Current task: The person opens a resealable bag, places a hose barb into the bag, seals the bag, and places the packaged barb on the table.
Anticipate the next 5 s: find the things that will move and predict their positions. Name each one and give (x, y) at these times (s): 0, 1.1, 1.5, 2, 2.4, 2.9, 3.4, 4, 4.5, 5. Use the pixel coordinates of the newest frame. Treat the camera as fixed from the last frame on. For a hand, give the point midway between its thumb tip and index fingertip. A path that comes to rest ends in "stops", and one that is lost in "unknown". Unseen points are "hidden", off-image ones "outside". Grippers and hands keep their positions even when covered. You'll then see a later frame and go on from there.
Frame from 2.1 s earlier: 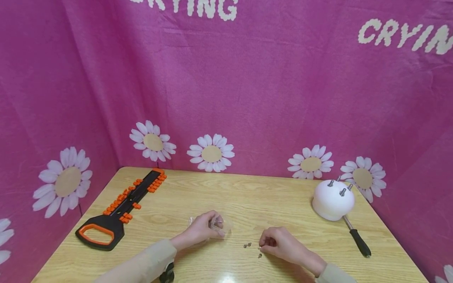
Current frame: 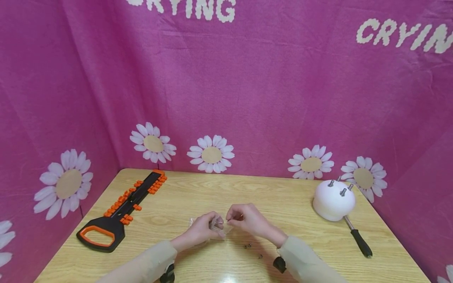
small metal hose barb: (260, 256) (260, 256) (260, 256) (260, 256) (255, 246) (240, 227) (227, 223) hidden hidden hidden
right hand: (231, 218) (257, 240) (263, 249) (261, 251) (258, 240) (244, 223) (232, 220) (241, 224) (251, 235) (251, 240)

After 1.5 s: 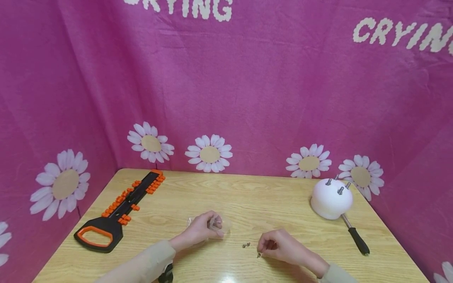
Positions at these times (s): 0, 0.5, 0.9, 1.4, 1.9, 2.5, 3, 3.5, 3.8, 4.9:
small metal hose barb: (258, 255) (258, 255) (253, 245) (238, 226) (226, 223) hidden hidden hidden hidden hidden
small metal hose barb: (248, 244) (248, 244) (248, 244) (248, 244) (248, 244) (248, 244) (248, 244) (247, 244) (247, 244) (243, 233)
right hand: (261, 248) (259, 250) (256, 239) (242, 222) (230, 219) (239, 223) (249, 234) (250, 239) (249, 239) (246, 229)

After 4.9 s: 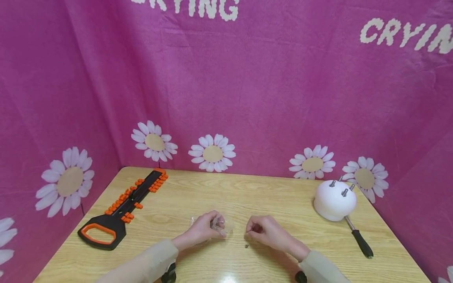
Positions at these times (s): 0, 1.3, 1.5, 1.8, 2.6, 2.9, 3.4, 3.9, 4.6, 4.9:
small metal hose barb: (246, 246) (246, 246) (246, 246) (246, 246) (246, 246) (243, 242) (240, 231) (231, 226) hidden hidden
right hand: (249, 229) (241, 220) (244, 225) (246, 236) (246, 240) (245, 236) (244, 225) (235, 221) (235, 222) (238, 226)

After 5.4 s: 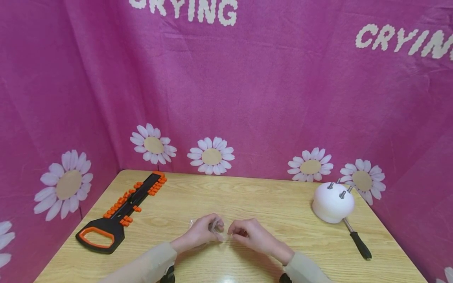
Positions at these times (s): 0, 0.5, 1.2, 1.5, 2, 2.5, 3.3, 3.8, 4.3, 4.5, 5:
clear resealable plastic bag: (215, 229) (215, 230) (210, 237) (209, 239) (210, 238) (210, 237) (215, 235) (225, 225) (230, 222) stops
left hand: (227, 228) (227, 228) (225, 225) (222, 216) (224, 212) (223, 211) (222, 206) stops
right hand: (233, 231) (232, 232) (234, 230) (235, 231) (232, 229) (232, 232) (241, 221) (245, 209) (247, 201) (248, 203) (249, 204)

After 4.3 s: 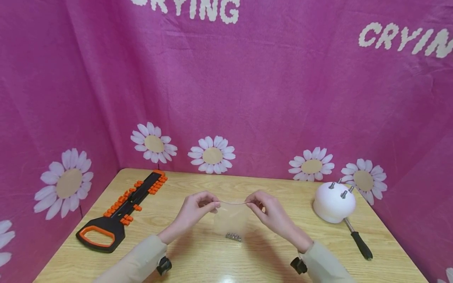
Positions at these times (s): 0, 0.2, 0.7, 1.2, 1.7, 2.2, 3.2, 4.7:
right hand: (248, 201) (249, 202) (250, 204) (244, 204) (241, 205) (238, 204) (228, 206) (233, 206)

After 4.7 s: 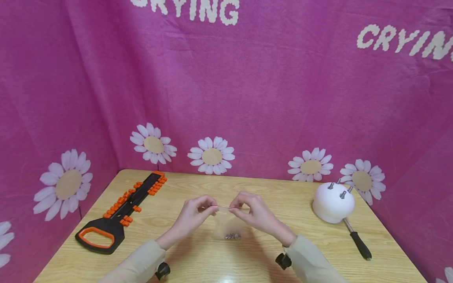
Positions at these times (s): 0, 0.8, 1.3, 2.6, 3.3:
clear resealable plastic bag: (228, 223) (227, 223) (227, 222) (205, 228) (199, 220)
left hand: (222, 204) (220, 204) (219, 203) (199, 203) (193, 193)
right hand: (232, 207) (242, 207) (245, 205) (227, 209) (218, 194)

